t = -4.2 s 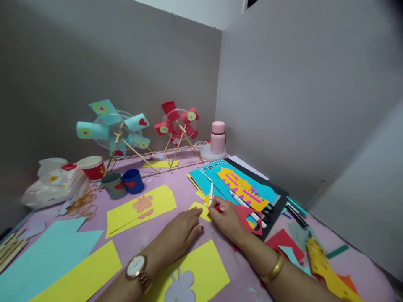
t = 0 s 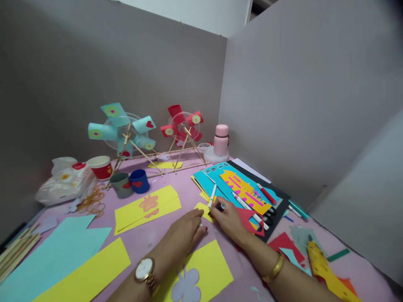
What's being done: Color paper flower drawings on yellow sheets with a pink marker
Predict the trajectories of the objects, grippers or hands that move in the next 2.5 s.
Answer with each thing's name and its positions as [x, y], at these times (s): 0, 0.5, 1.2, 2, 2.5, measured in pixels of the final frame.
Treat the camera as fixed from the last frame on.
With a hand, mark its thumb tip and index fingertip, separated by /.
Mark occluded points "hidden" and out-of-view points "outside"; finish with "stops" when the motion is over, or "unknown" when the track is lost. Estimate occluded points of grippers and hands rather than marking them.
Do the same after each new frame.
left hand: [207, 229]/[208, 221] [207, 230]/[208, 220] [208, 230]/[207, 220] [203, 232]/[202, 230] [201, 232]/[202, 228]

